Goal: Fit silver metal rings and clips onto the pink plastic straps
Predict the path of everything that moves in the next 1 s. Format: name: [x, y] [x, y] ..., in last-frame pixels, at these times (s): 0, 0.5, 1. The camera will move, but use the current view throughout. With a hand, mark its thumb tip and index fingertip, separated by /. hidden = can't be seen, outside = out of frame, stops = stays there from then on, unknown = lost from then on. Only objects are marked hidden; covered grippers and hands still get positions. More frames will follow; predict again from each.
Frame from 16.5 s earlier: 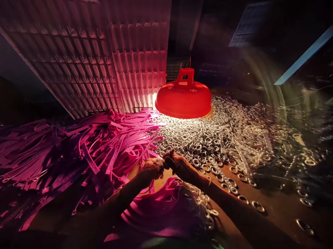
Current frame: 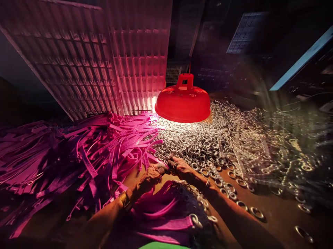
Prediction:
right hand: [167, 164]/[169, 165] [177, 214]/[171, 196] [184, 241]/[181, 236]

